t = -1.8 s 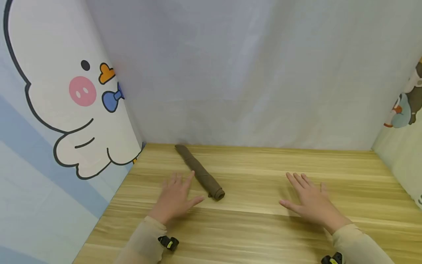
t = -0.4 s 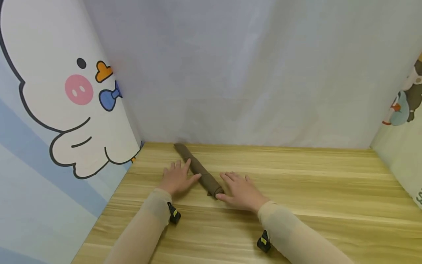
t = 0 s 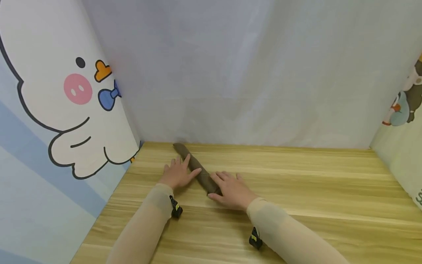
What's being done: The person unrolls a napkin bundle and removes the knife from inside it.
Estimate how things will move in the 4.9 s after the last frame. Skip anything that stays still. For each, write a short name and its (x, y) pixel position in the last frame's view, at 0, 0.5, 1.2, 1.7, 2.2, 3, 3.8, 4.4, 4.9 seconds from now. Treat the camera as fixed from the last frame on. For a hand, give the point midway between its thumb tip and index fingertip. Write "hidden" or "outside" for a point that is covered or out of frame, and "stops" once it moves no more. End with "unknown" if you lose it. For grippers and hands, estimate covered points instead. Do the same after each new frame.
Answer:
brown rolled cloth napkin: (198, 170) (196, 169) (198, 170) (200, 173) (202, 176) (210, 183) (214, 189) stops
right hand: (207, 181) (204, 180) (205, 183) (207, 186) (209, 190) (214, 199) (222, 207) stops

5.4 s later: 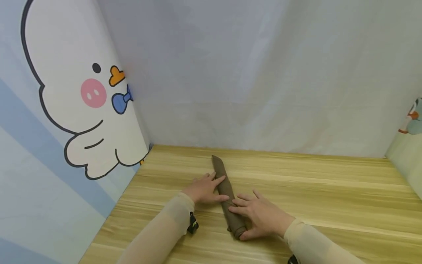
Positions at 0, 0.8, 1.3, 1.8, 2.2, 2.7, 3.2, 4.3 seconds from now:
brown rolled cloth napkin: (227, 195) (239, 199) (247, 202) (257, 204) (260, 205) (260, 205) (261, 203) (269, 203)
left hand: (224, 183) (235, 186) (243, 189) (253, 191) unknown
right hand: (230, 217) (239, 223) (246, 227) (255, 230) (257, 230) (261, 220) (256, 196) (261, 195)

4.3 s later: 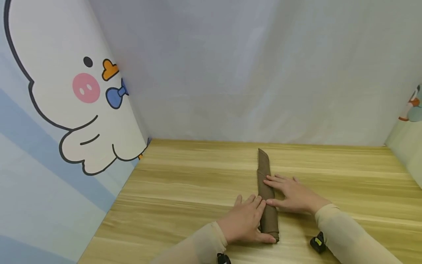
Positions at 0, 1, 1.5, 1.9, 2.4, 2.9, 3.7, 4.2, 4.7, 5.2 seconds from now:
right hand: (259, 187) (270, 196) (269, 205) (267, 207) (267, 208) (267, 210) (267, 211) (267, 214) (263, 215) (268, 214)

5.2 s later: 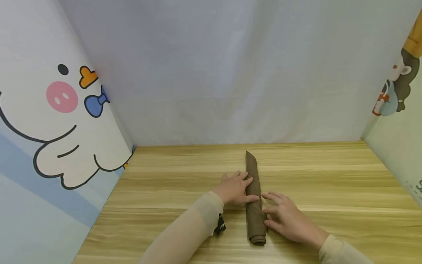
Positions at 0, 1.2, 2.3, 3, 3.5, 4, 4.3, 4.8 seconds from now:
right hand: (257, 212) (257, 220) (262, 221) (264, 223) (265, 222) (266, 221) (263, 217) (246, 217)

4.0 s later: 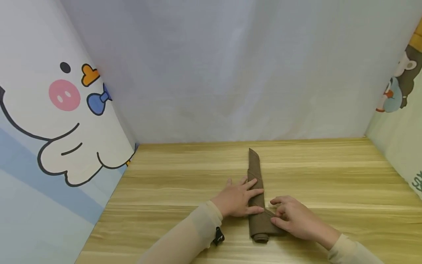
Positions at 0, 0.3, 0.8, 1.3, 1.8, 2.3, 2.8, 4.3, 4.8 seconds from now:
brown rolled cloth napkin: (257, 196) (257, 196) (257, 194) (257, 195) (256, 198) (256, 198) (254, 198) (240, 192) (242, 192)
left hand: (259, 195) (258, 191) (250, 183) (248, 184) (238, 193) (236, 209) (233, 214) (224, 210) (223, 210)
right hand: (268, 218) (265, 214) (248, 214) (235, 223) (249, 210) (250, 205) (248, 206) (231, 204) (235, 203)

